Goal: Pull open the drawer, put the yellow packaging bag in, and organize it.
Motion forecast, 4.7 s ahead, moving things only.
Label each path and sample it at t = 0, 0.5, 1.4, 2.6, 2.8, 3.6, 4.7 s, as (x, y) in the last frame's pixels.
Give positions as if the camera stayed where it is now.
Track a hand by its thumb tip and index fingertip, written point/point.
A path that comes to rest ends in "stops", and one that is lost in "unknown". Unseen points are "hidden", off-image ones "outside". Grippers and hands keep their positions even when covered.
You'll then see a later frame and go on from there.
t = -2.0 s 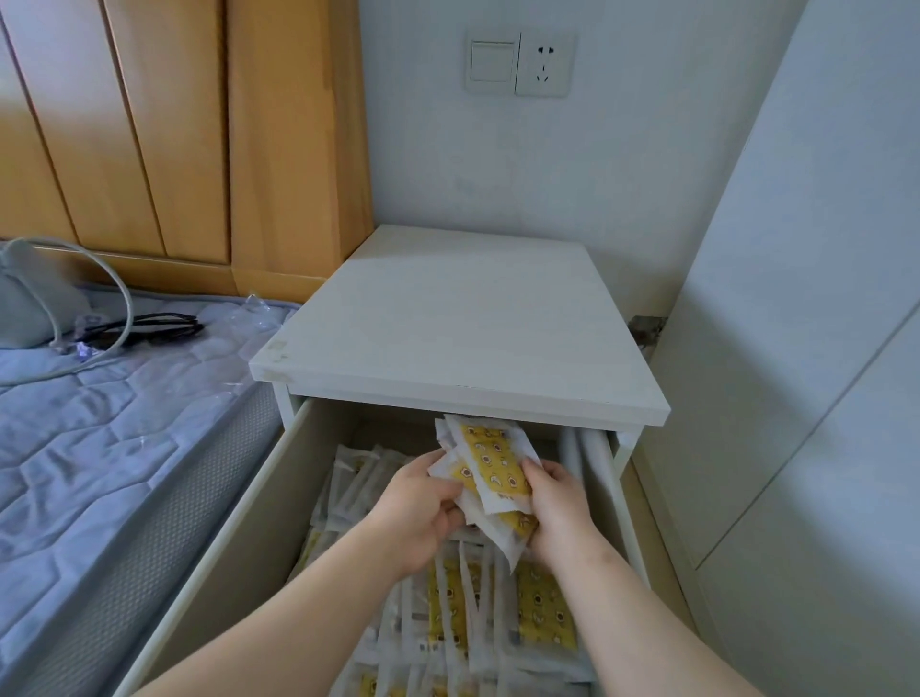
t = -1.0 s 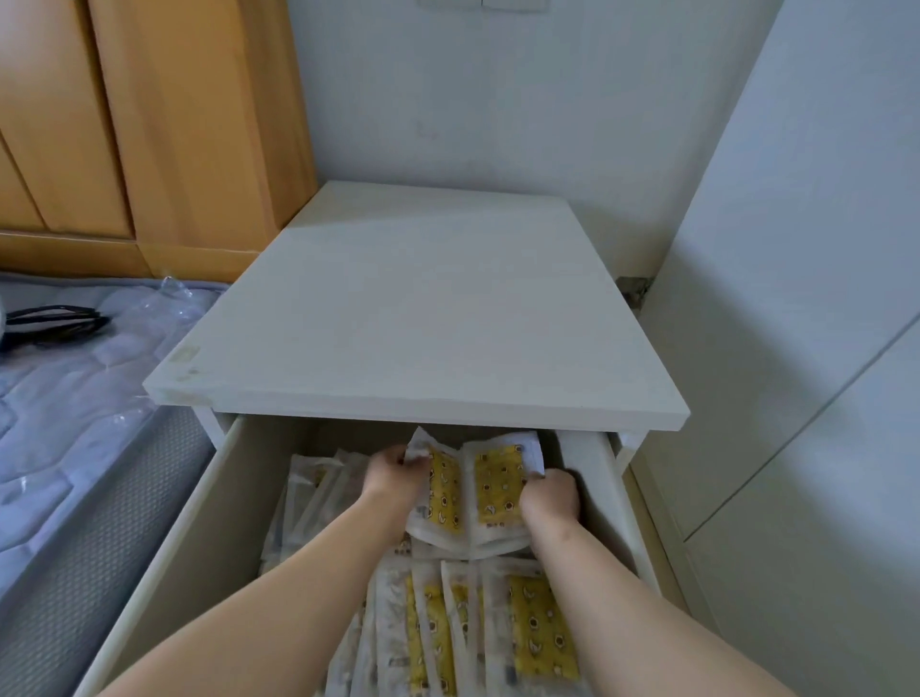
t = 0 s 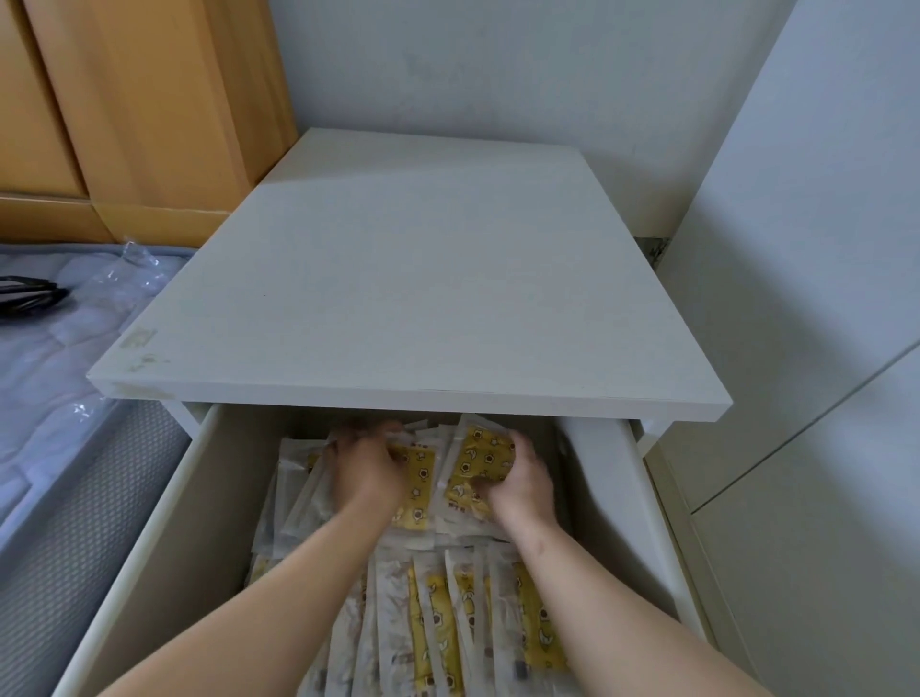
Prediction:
bunch of yellow packets: (454, 477) (447, 481) (474, 475) (482, 480) (480, 486) (462, 479) (450, 494)
left hand: (389, 449)/(399, 423) (377, 424)/(379, 413) (454, 467)/(458, 407) (436, 439)/(449, 434) (437, 435)/(446, 442) (440, 454)/(439, 413) (408, 453)/(409, 415)
right hand: (468, 476)/(503, 427) (506, 463)/(490, 438) (458, 493)/(488, 434) (517, 481)/(506, 441) (517, 485)/(503, 449) (453, 464)/(485, 427) (466, 464)/(467, 440)

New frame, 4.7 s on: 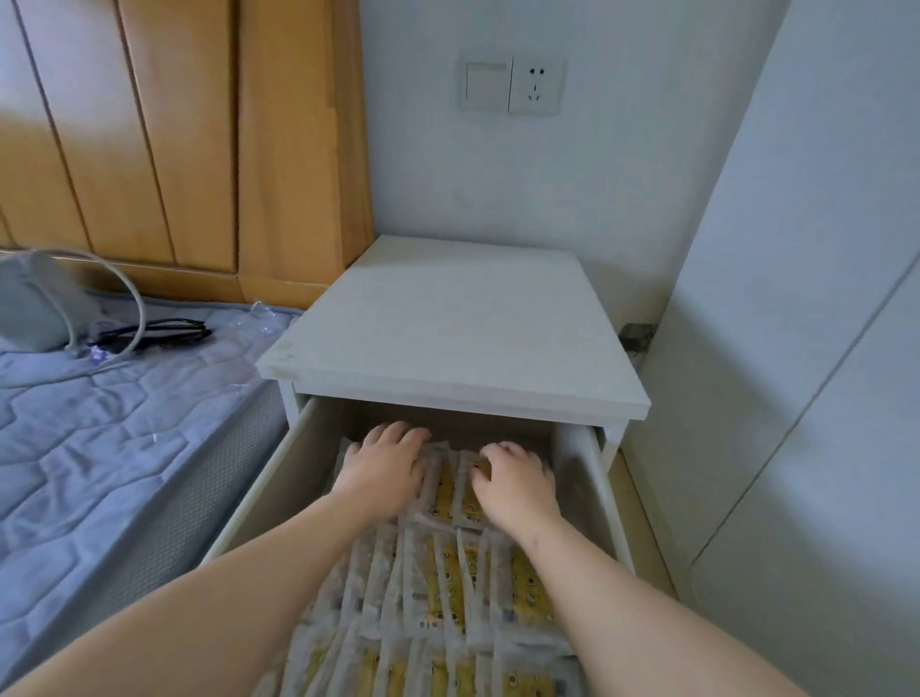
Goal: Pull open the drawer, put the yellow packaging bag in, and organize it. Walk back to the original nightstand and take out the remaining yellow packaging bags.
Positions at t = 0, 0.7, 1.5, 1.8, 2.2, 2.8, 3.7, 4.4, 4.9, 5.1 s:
bunch of yellow packets: (460, 492) (505, 523) hidden hidden hidden hidden hidden hidden hidden hidden
left hand: (426, 452)/(427, 423) (347, 527)/(355, 479) unknown
right hand: (474, 464)/(476, 446) (389, 544)/(402, 515) unknown

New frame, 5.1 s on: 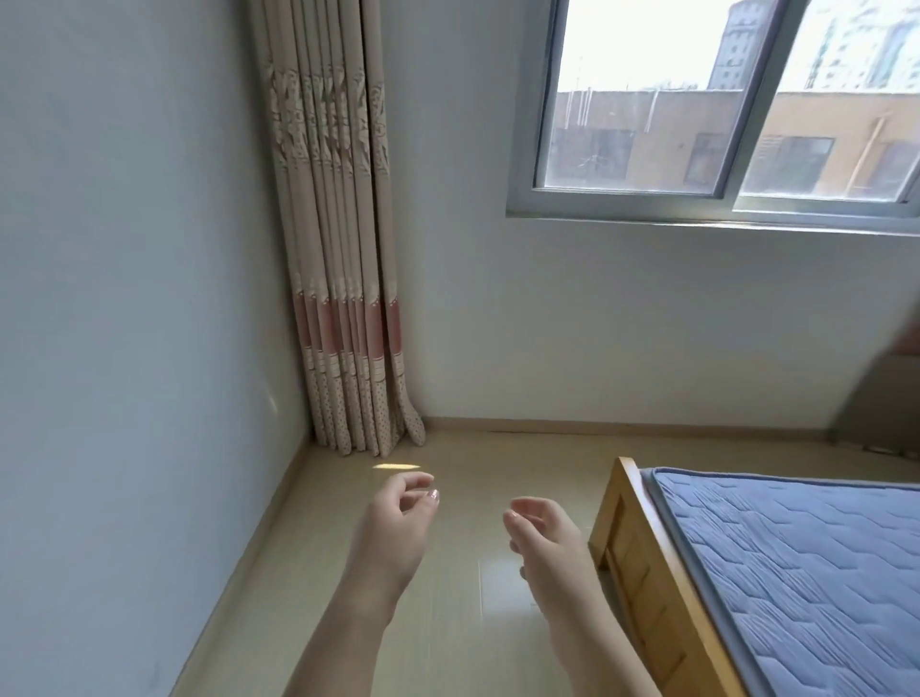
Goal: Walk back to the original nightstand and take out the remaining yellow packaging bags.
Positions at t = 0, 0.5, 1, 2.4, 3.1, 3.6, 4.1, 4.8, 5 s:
left hand: (432, 493)/(439, 482) (546, 350)/(550, 345) (583, 297)/(587, 294) (890, 286)/(897, 286) outside outside outside outside outside
right hand: (509, 507)/(508, 497) (587, 359)/(586, 354) (608, 306)/(606, 302) (889, 300)/(890, 296) outside outside outside outside outside

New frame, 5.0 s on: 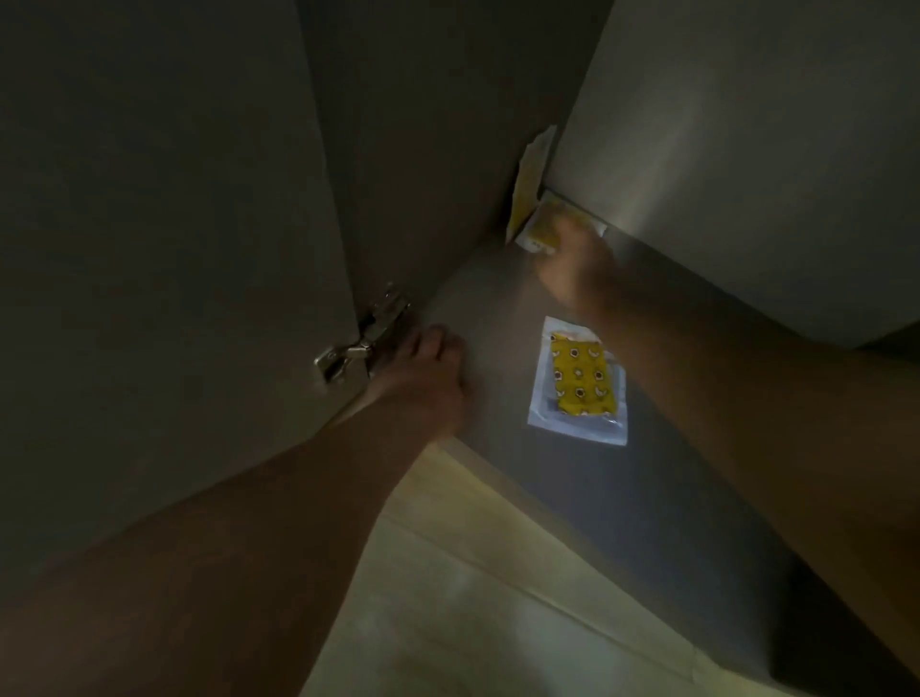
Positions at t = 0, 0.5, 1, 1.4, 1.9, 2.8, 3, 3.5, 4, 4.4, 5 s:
yellow packet with white edges: (552, 226) (535, 237) (530, 273) (523, 268) (513, 261) (488, 392) (485, 427) (489, 441) (466, 422) hidden hidden
yellow packet with white edges: (529, 183) (529, 183) (529, 183) (528, 177) (540, 227) (509, 336) (502, 362) (499, 384) (487, 458) outside hidden
yellow packet with white edges: (579, 379) (579, 379) (579, 379) (579, 379) (579, 379) (545, 452) (551, 449) (569, 443) (534, 591) hidden hidden
left hand: (471, 363)/(458, 322) (475, 384)/(453, 318) (473, 390)/(449, 321) (474, 391)/(449, 321) (460, 390)/(436, 322) (418, 378)/(426, 330) (417, 409)/(434, 355) (385, 455)/(416, 403) (379, 484)/(408, 430) unknown
right hand: (535, 251)/(538, 213) (521, 262)/(528, 208) (500, 232)/(507, 216) (483, 268)/(492, 217) (518, 281)/(537, 251) (480, 472)/(489, 358) (494, 483)/(499, 380) (504, 466)/(501, 433) (506, 473)/(505, 457) unknown

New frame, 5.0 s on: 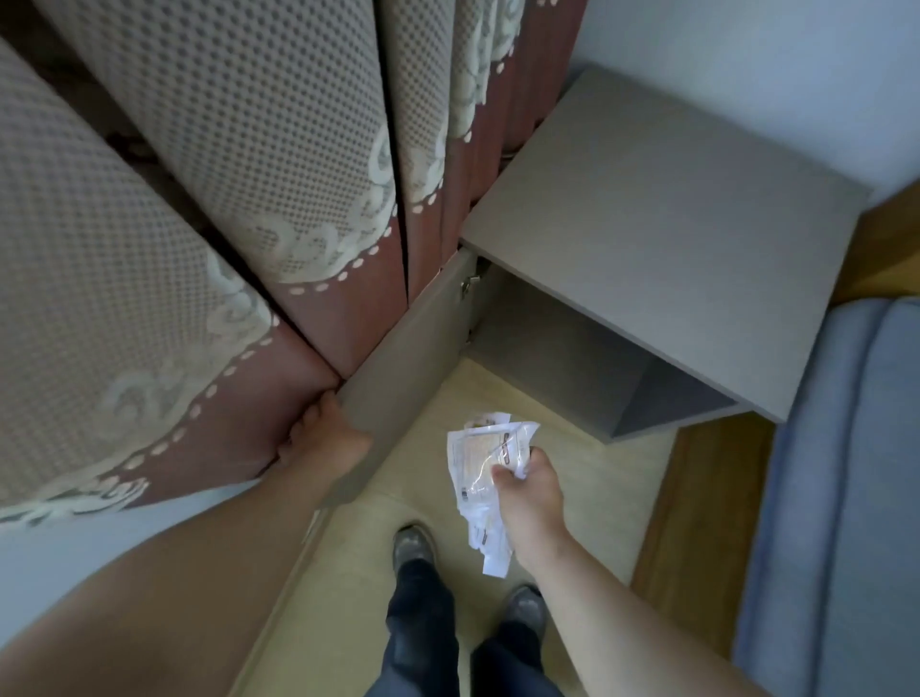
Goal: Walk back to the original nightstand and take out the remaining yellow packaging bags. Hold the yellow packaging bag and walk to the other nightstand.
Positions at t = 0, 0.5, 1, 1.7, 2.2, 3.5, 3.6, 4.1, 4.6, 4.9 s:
yellow packet with white edges: (489, 423) (583, 500) (838, 529) hidden hidden hidden hidden hidden hidden hidden
yellow packet with white edges: (486, 460) (585, 546) (827, 586) (827, 616) (660, 536) (605, 506) (610, 514) (789, 490) outside hidden
yellow packet with white edges: (490, 537) (599, 643) outside (834, 667) (667, 563) (602, 528) (612, 536) (823, 623) outside hidden
yellow packet with white edges: hidden hidden hidden (740, 500) (740, 500) (636, 511) (633, 520) (838, 561) outside hidden
gray nightstand door: (395, 381) (446, 449) (537, 414) (641, 444) (641, 444) (641, 444) (641, 444) (641, 444) (641, 444) hidden
left hand: (367, 432)/(329, 389) (484, 528)/(487, 515) (748, 513)/(741, 528) (809, 574)/(786, 565) (652, 518)/(643, 514) (602, 491)/(596, 485) (606, 496)/(602, 492) (763, 498)/(775, 493) outside unknown
right hand: (502, 466)/(500, 460) (589, 549)/(590, 543) (817, 603)/(804, 587) (807, 618)/(805, 594) (696, 542)/(673, 545) (637, 521)/(635, 509) (629, 529)/(624, 515) (784, 542)/(817, 531) outside unknown

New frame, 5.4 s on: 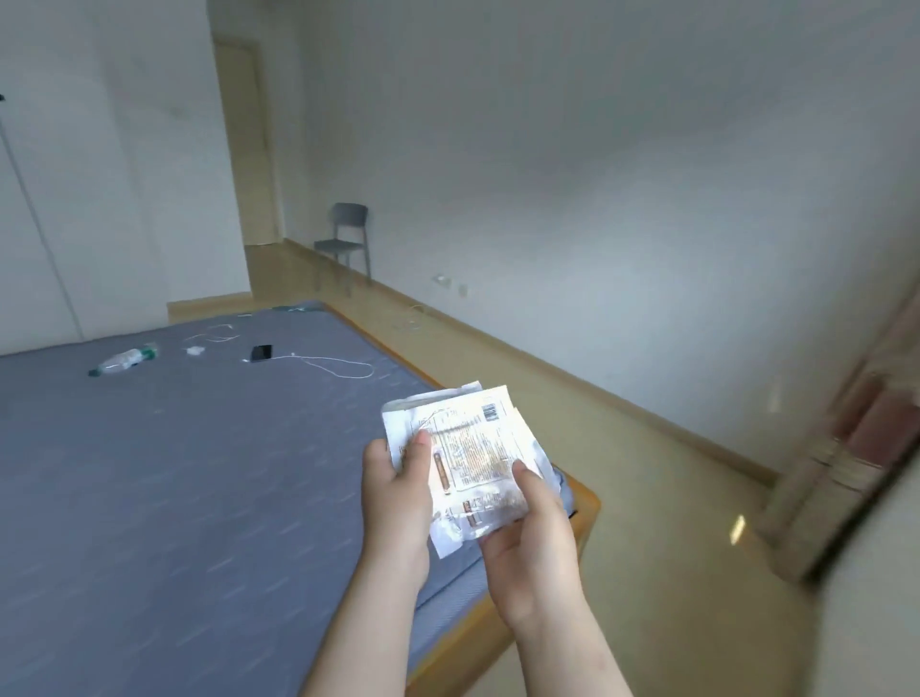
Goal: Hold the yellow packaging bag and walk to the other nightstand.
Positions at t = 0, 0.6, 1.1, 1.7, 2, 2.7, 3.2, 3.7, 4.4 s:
yellow packet with white edges: (471, 448) (757, 385) (822, 336) (900, 308) (851, 288) (743, 248) (654, 246) (580, 238) (508, 231)
left hand: (420, 431)/(420, 442) (706, 378)/(717, 391) (775, 351)/(788, 347) (853, 333)/(846, 328) (816, 313)/(816, 311) (735, 247)/(733, 261) (644, 250)/(644, 251) (569, 241)/(571, 240) (503, 232)/(502, 232)
right hand: (502, 468)/(495, 447) (746, 419)/(759, 404) (819, 376)/(829, 369) (881, 338)/(873, 334) (838, 311)/(835, 308) (726, 264)/(724, 258) (640, 254)/(641, 258) (574, 244)/(574, 243) (504, 233)/(505, 234)

